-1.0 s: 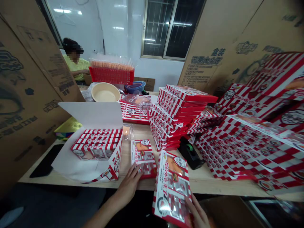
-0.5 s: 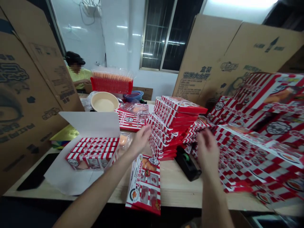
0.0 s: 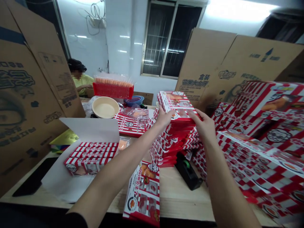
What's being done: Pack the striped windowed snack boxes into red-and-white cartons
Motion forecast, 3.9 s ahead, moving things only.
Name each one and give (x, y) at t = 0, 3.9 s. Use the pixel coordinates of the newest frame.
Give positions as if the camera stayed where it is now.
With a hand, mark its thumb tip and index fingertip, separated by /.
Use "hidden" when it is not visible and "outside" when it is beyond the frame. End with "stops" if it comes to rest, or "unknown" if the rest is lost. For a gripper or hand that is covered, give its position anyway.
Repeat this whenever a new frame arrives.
red-and-white striped carton with lid: (86, 162) (79, 168)
bunch of striped windowed snack boxes: (177, 106) (90, 162)
left hand: (174, 109)/(166, 101) (61, 186)/(66, 184)
right hand: (189, 113)/(191, 109) (87, 167)/(87, 137)

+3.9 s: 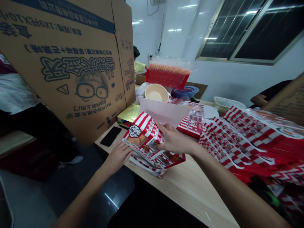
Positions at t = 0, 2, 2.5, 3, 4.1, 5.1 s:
red-and-white striped carton with lid: (154, 147) (162, 151) (163, 151) (162, 151) (165, 148) (162, 149)
bunch of striped windowed snack boxes: (153, 143) hidden (163, 148) (162, 150) (160, 155) (158, 154)
left hand: (132, 152)/(134, 152) (131, 142)/(138, 135) (134, 147)/(139, 138) (137, 148)/(136, 144) (137, 158)/(137, 152) (148, 142)/(148, 131)

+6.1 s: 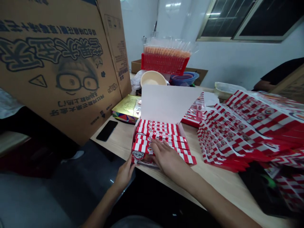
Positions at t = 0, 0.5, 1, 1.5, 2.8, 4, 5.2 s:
red-and-white striped carton with lid: (161, 139) (167, 142) (167, 142) (166, 141) (169, 147) (176, 169) (179, 170)
left hand: (135, 164)/(137, 155) (136, 161)/(138, 158) (138, 163)/(135, 151) (139, 160)/(134, 147) (142, 157)/(138, 147) (168, 135)/(163, 128) (173, 134)/(177, 132)
right hand: (153, 152)/(150, 148) (145, 157)/(139, 144) (140, 154)/(141, 146) (140, 145)/(140, 141) (149, 143)/(145, 131) (183, 137)/(188, 135) (187, 138)/(188, 133)

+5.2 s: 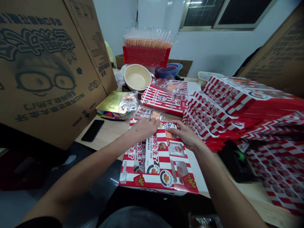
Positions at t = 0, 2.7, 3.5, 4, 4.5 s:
red-and-white striped carton with lid: (161, 158) (146, 150) (163, 155) (163, 154) (164, 158)
left hand: (154, 126)/(159, 123) (127, 157)/(115, 144) (132, 133)/(139, 130) (150, 136)/(151, 130) (148, 125)/(152, 126)
right hand: (166, 128)/(168, 122) (123, 159)/(129, 130) (202, 148)/(199, 137) (180, 148)/(180, 138) (184, 149)/(191, 135)

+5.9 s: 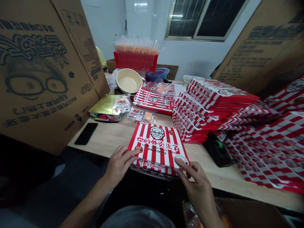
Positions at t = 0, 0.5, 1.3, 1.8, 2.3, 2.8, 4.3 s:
left hand: (135, 157)/(139, 150) (128, 159)/(130, 155) (132, 163)/(139, 159) (148, 168)/(153, 165) (152, 166)/(156, 165) (151, 166)/(156, 165) (162, 166)/(161, 161)
right hand: (177, 168)/(175, 159) (178, 182)/(173, 170) (169, 171)/(163, 164) (167, 173)/(161, 167) (231, 149)/(230, 155) (232, 162)/(230, 166) (161, 171)/(161, 182)

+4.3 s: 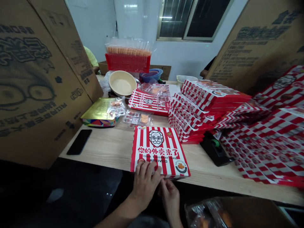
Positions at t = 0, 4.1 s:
right hand: (161, 179)/(162, 190) (169, 170)/(165, 165)

